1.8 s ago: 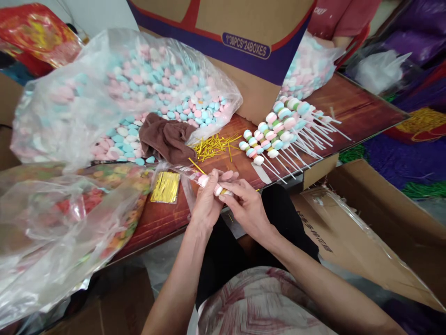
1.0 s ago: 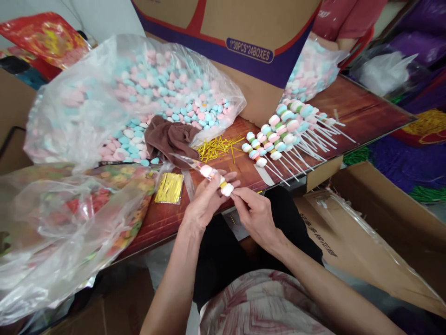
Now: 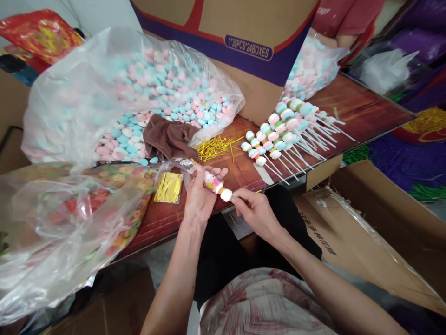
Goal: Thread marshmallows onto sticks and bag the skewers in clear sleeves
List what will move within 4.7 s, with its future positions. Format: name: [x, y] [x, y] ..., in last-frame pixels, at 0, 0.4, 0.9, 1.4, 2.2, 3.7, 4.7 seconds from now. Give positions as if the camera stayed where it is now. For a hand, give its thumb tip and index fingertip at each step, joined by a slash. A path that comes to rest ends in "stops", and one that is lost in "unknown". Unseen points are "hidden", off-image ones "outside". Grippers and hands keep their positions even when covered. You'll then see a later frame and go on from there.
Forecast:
marshmallow skewer: [219, 188] [220, 188] [221, 191] [224, 192] [220, 191] [219, 184] [222, 180]
clear printed sleeve: [205, 176] [206, 180] [208, 185] [209, 188] [207, 186] [204, 175] [211, 170]
left hand: [203, 161]/[209, 168] [206, 165]/[210, 172] [211, 169]/[216, 175] [210, 174]/[219, 178] [210, 169]/[218, 177] [210, 172]/[219, 178] [221, 186]/[224, 188]
right hand: [231, 198]/[235, 210] [239, 196]/[233, 202] [240, 194]/[238, 204] [244, 196]/[239, 202] [237, 197]/[234, 204] [234, 194]/[228, 198] [236, 191]/[232, 197]

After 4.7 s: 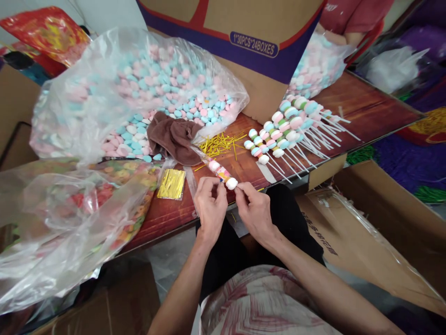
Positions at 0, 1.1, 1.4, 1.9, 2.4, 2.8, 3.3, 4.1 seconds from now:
marshmallow skewer: [225, 177] [222, 175] [219, 180] [219, 180] [221, 177] [221, 173] [215, 178] [212, 181]
clear printed sleeve: [214, 167] [212, 163] [206, 166] [208, 167] [209, 163] [214, 162] [205, 164] [201, 167]
left hand: [224, 183]/[226, 185] [222, 168]/[229, 174] [214, 165]/[220, 169] [218, 168]/[224, 171] [220, 164]/[225, 169] [231, 171]/[237, 175] [217, 157]/[219, 164] [210, 155]/[211, 164]
right hand: [238, 189]/[234, 195] [232, 188]/[229, 195] [232, 190]/[231, 197] [232, 194]/[224, 186] [231, 188]/[230, 185] [232, 190]/[227, 196] [228, 194]/[226, 203] [226, 193]/[224, 204]

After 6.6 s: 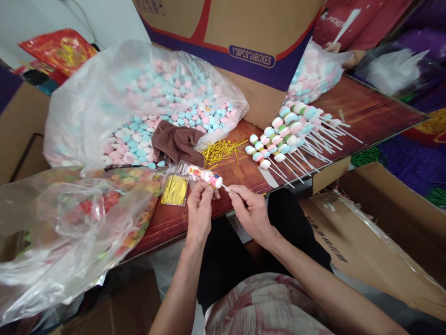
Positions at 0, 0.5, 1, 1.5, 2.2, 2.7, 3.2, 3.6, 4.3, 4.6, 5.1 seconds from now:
marshmallow skewer: [210, 179] [210, 176] [209, 177] [206, 179] [203, 184] [207, 186] [208, 184] [213, 178] [214, 177] [209, 178] [202, 179]
clear printed sleeve: [201, 174] [203, 169] [202, 169] [199, 173] [196, 177] [200, 182] [202, 181] [208, 174] [212, 174] [208, 177] [200, 176]
left hand: [211, 185]/[212, 192] [204, 185]/[205, 191] [208, 186]/[210, 182] [215, 183]/[205, 184] [205, 191]/[209, 188] [210, 199]/[212, 198] [214, 199]/[214, 201] [219, 192]/[215, 192] [216, 191]/[220, 192] [222, 200]/[225, 204] [213, 181]/[217, 180]
right hand: [230, 196]/[223, 195] [229, 197]/[220, 191] [228, 201]/[221, 192] [226, 203]/[216, 194] [221, 204]/[215, 199] [223, 202]/[218, 196] [223, 201]/[217, 194] [226, 198]/[221, 191] [224, 200]/[225, 209] [226, 193]/[228, 204] [219, 198]/[220, 208]

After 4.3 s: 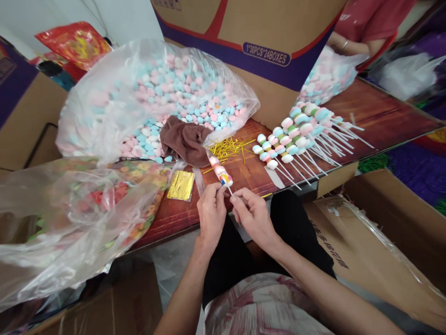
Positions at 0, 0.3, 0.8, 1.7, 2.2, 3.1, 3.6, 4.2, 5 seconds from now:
marshmallow skewer: [222, 174] [217, 174] [211, 175] [212, 171] [203, 171] [196, 169] [197, 171] [199, 171] [193, 172]
clear printed sleeve: [220, 170] [217, 173] [208, 172] [209, 168] [202, 169] [196, 167] [198, 168] [200, 168] [193, 170]
left hand: [223, 188]/[226, 189] [229, 197]/[232, 201] [222, 177]/[225, 177] [233, 186]/[238, 180] [210, 190]/[213, 187] [202, 184]/[201, 190] [201, 185]/[201, 190] [201, 184]/[199, 186] [198, 186]/[195, 188]
right hand: [231, 197]/[231, 206] [234, 190]/[235, 201] [227, 194]/[227, 204] [229, 182]/[228, 193] [213, 197]/[217, 212] [243, 168]/[239, 171] [244, 165]/[240, 167] [227, 173]/[224, 175] [214, 164]/[213, 167]

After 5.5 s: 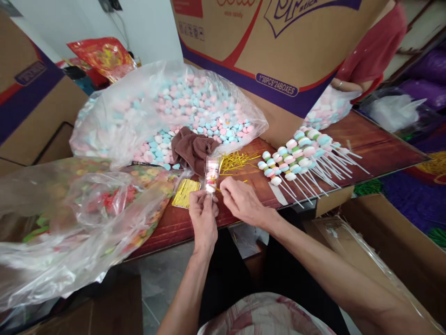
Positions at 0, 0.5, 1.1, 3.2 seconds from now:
marshmallow skewer: [212, 179] [226, 177] [235, 181] [370, 228]
clear printed sleeve: [212, 176] [227, 175] [235, 179] [370, 226]
gold twist tie: [218, 190] [220, 194] [239, 200] outside
left hand: [214, 194]/[207, 196] [226, 192]/[221, 197] [235, 197]/[229, 201] [372, 250]/[352, 247]
right hand: [225, 190]/[222, 193] [229, 192]/[228, 193] [238, 196]/[240, 203] [390, 257]/[377, 262]

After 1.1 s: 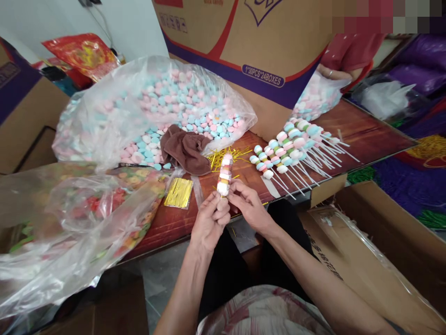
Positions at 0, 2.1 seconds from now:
marshmallow skewer: [224, 178] [359, 216]
clear printed sleeve: [225, 175] [358, 213]
gold twist tie: [226, 196] [428, 256]
left hand: [225, 193]/[220, 198] [361, 236]/[343, 234]
right hand: [229, 192]/[231, 199] [378, 242]/[365, 248]

